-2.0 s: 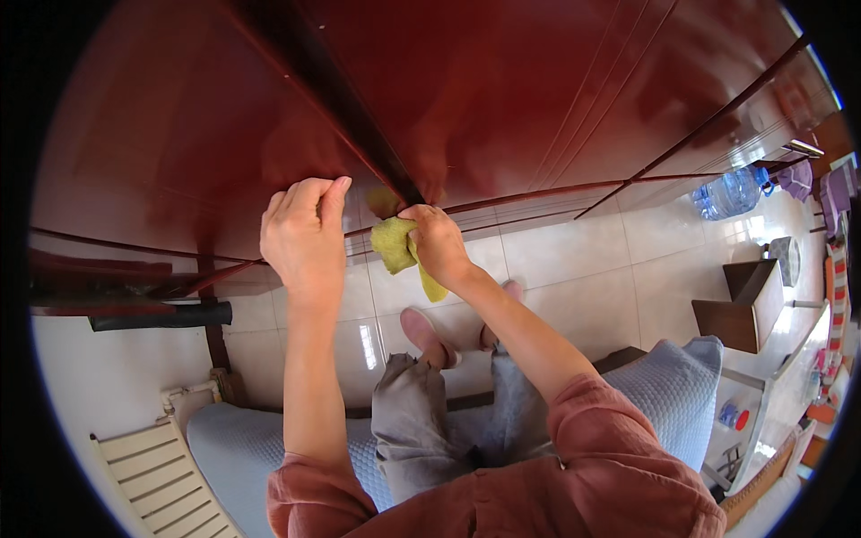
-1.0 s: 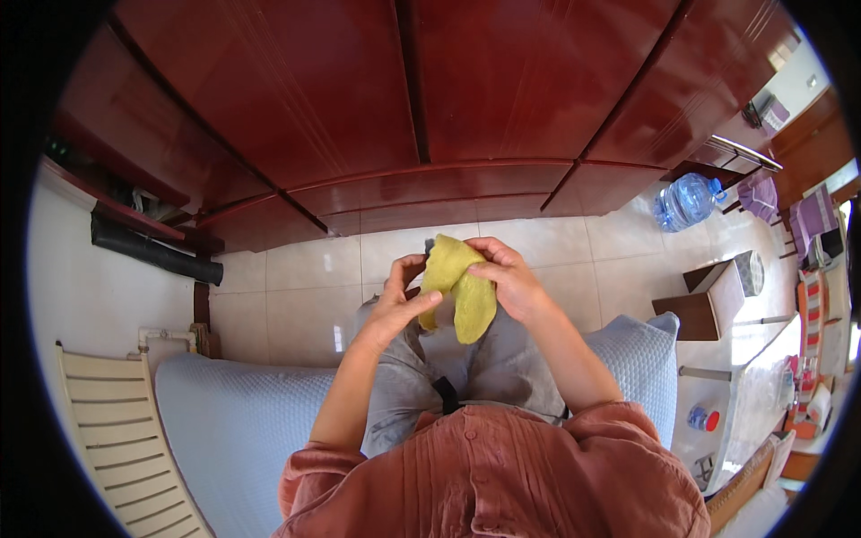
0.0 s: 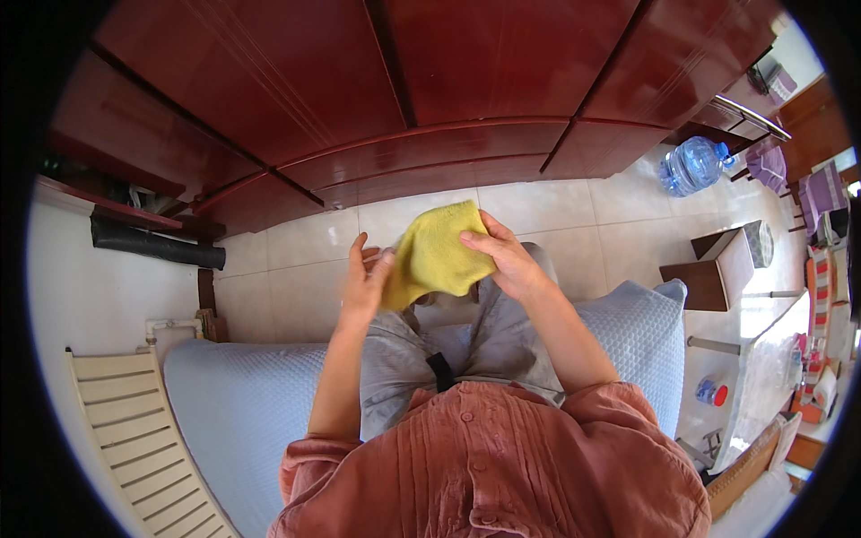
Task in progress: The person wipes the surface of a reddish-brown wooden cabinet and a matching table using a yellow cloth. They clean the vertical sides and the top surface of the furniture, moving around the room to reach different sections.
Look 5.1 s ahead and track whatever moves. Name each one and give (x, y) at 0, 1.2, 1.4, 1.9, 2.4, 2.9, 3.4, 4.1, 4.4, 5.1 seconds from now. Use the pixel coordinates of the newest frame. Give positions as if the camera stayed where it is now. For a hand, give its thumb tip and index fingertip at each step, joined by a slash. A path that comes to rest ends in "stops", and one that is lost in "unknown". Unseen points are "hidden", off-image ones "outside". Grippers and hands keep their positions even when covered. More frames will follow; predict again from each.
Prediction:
yellow cleaning cloth: (439, 252) (417, 237) (441, 251) (440, 223) (441, 225) (441, 226) (410, 246) (393, 236) (476, 259) (571, 139)
left hand: (392, 261)/(373, 240) (337, 222)/(352, 213) (386, 266)/(372, 227) (338, 224)/(335, 201) (342, 220)/(342, 211) (347, 241)/(344, 212) (280, 239)/(284, 234) (371, 238)/(370, 221) (493, 325)/(506, 299) (383, 281)/(378, 277)
right hand: (464, 235)/(456, 214) (483, 188)/(477, 160) (504, 185)/(499, 152) (511, 197)/(505, 163) (538, 201)/(536, 166) (545, 196)/(541, 167) (543, 176)/(543, 169) (491, 243)/(480, 229) (510, 241)/(478, 232) (581, 128)/(580, 125)

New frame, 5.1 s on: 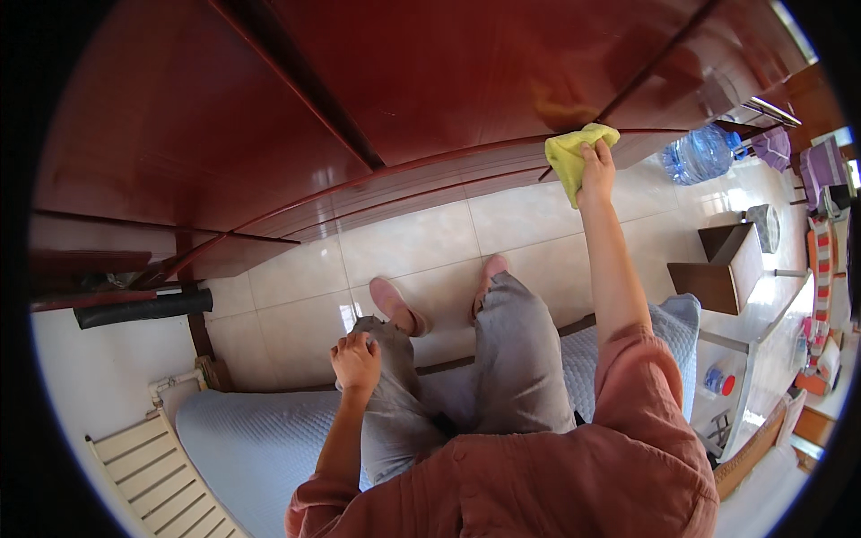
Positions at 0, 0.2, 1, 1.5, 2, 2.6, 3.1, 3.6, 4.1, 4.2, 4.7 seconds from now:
yellow cleaning cloth: (573, 155) (550, 157) (426, 174) (599, 180) (560, 163) (436, 184) (292, 227) (349, 200) (540, 157) (554, 153) (488, 168)
right hand: (586, 141)/(584, 135) (555, 148)/(560, 143) (440, 191)/(424, 172) (605, 178)/(611, 159) (568, 170)/(574, 135) (443, 203)/(436, 164) (305, 243)/(279, 219) (374, 218)/(340, 195) (558, 177)/(536, 144) (571, 175)/(552, 140) (500, 186)/(499, 145)

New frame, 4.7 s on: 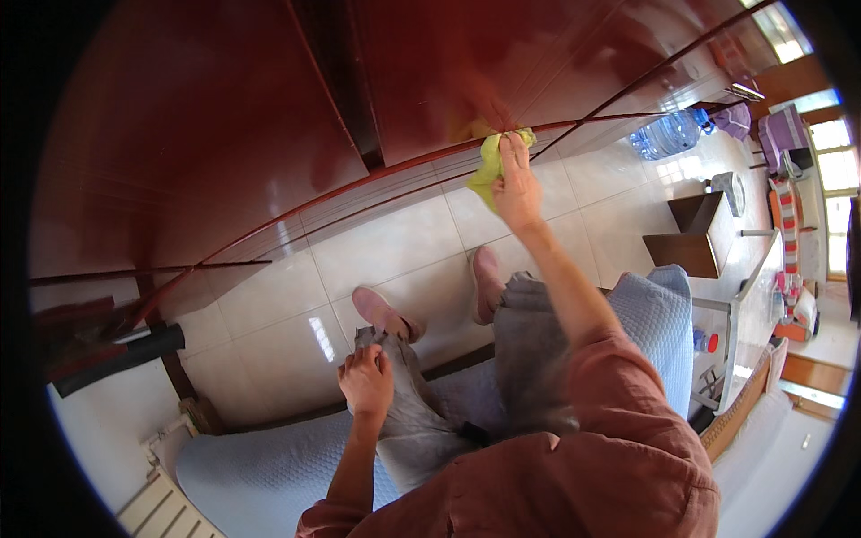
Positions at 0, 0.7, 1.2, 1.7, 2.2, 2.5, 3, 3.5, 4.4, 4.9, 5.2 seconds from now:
yellow cleaning cloth: (494, 163) (479, 278) (261, 285) (480, 164) (230, 270) (258, 246) (524, 161) (526, 143) (244, 276) (290, 259) (406, 208)
left hand: (382, 356)/(379, 354) (444, 298)/(450, 286) (255, 280)/(252, 277) (492, 160)/(471, 153) (221, 267)/(213, 265) (270, 239)/(249, 234) (500, 157)/(498, 154) (491, 136)/(498, 131) (225, 274)/(229, 271) (274, 256)/(279, 244) (402, 202)/(400, 193)
right hand: (506, 181)/(506, 138) (529, 264)/(492, 252) (490, 275)/(489, 257) (480, 288)/(478, 274) (482, 297)/(478, 283) (476, 296)/(472, 285) (478, 285)/(471, 279) (478, 286)/(473, 279) (477, 290)/(471, 284) (479, 297)/(469, 286) (477, 306)/(470, 297)

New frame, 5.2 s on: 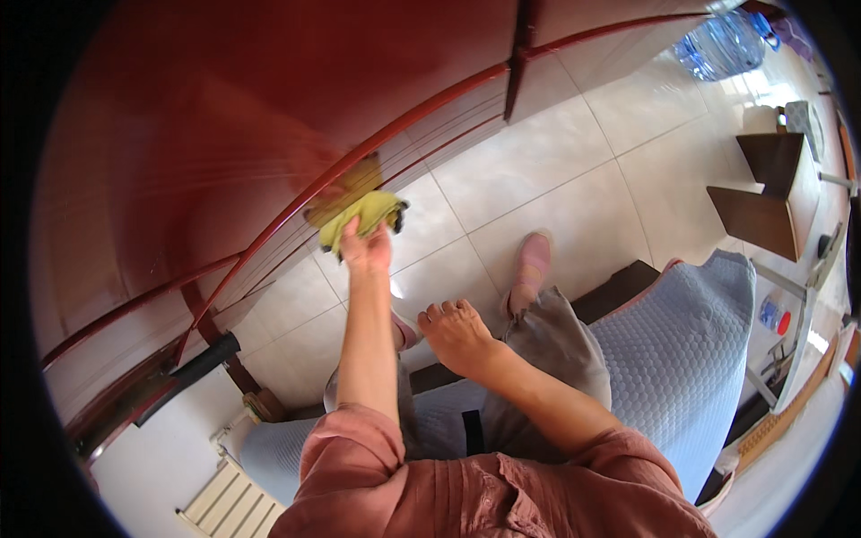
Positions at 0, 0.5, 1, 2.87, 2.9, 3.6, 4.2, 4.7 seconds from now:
yellow cleaning cloth: (361, 217) (493, 140) (295, 266) (511, 199) (525, 189) hidden hidden hidden
left hand: (352, 213)/(351, 200) (480, 131)/(482, 123) (274, 270)/(279, 258) (396, 309)/(388, 281) (397, 326)/(393, 298) (386, 321)/(390, 310) (379, 315)/(382, 305) (386, 335)/(373, 314)
right hand: (438, 335)/(432, 323) (420, 348)/(410, 327) (444, 333)/(439, 320) (497, 201)/(503, 178) (507, 195)/(517, 172) unknown

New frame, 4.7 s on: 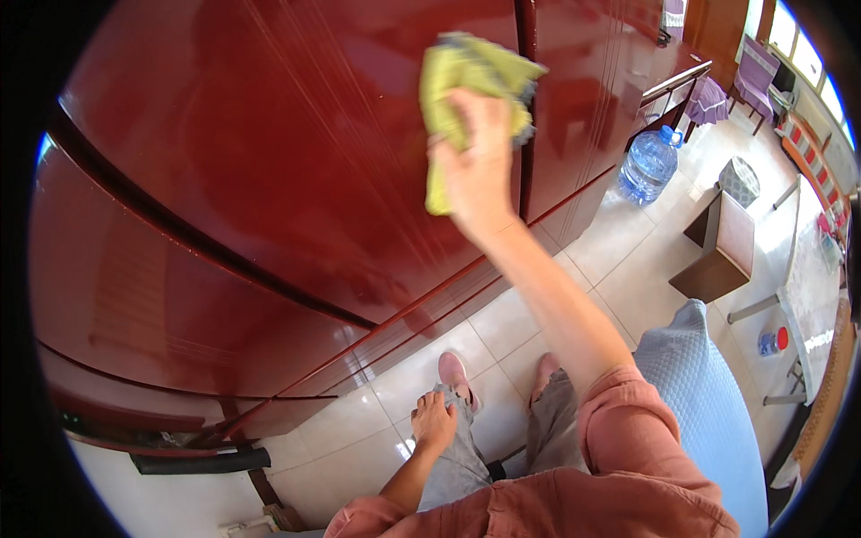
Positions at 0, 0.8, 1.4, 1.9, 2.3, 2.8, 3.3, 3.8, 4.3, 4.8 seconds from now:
yellow cleaning cloth: (474, 101) (454, 291) (430, 327) (475, 310) (518, 285) (515, 294) (398, 368) (513, 294) (423, 357) (405, 358)
left hand: (452, 406)/(442, 394) (441, 408)/(437, 399) (431, 413)/(430, 407) (423, 412)/(424, 408) (412, 421)/(415, 417) (410, 425)/(412, 422) (407, 432)/(409, 428) (404, 429)/(410, 423) stops
right hand: (440, 143)/(448, 97) (453, 293)/(470, 275) (433, 325)/(450, 311) (469, 313)/(484, 304) (511, 286)/(522, 280) (518, 291)/(517, 288) (418, 356)/(400, 356) (522, 287)/(518, 284) (427, 354)/(427, 350) (395, 362)/(405, 359)

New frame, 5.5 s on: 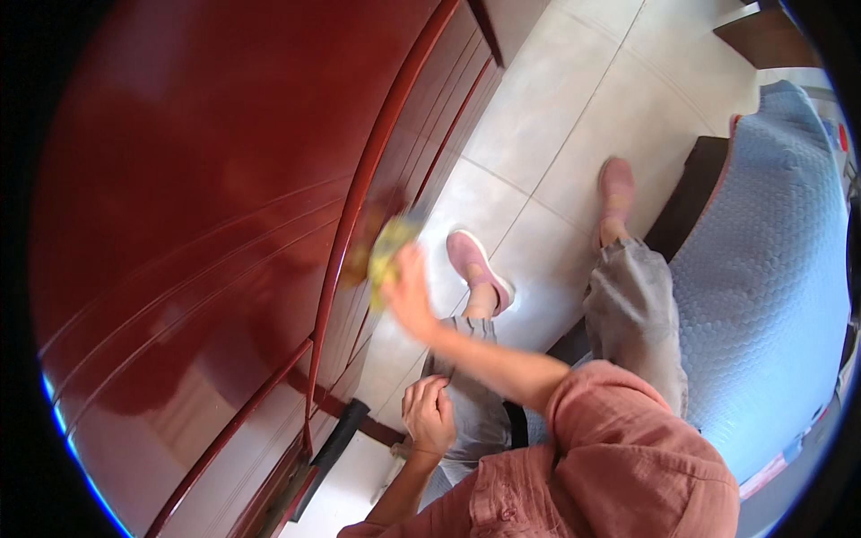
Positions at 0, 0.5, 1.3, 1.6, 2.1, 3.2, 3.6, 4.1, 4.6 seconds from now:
yellow cleaning cloth: (390, 256) (458, 78) (763, 178) (837, 216) hidden hidden hidden (819, 156) (699, 180)
brown wooden stool: (767, 38) (767, 38) (767, 38) (767, 38) (767, 38) (767, 38) (767, 38) (767, 38) (748, 32)
left hand: (445, 392)/(444, 381) (446, 362)/(447, 354) (585, 242)/(569, 248) (847, 218)/(790, 192) unknown
right hand: (389, 279)/(393, 256) (474, 49)/(475, 37) (790, 174)/(751, 154) unknown

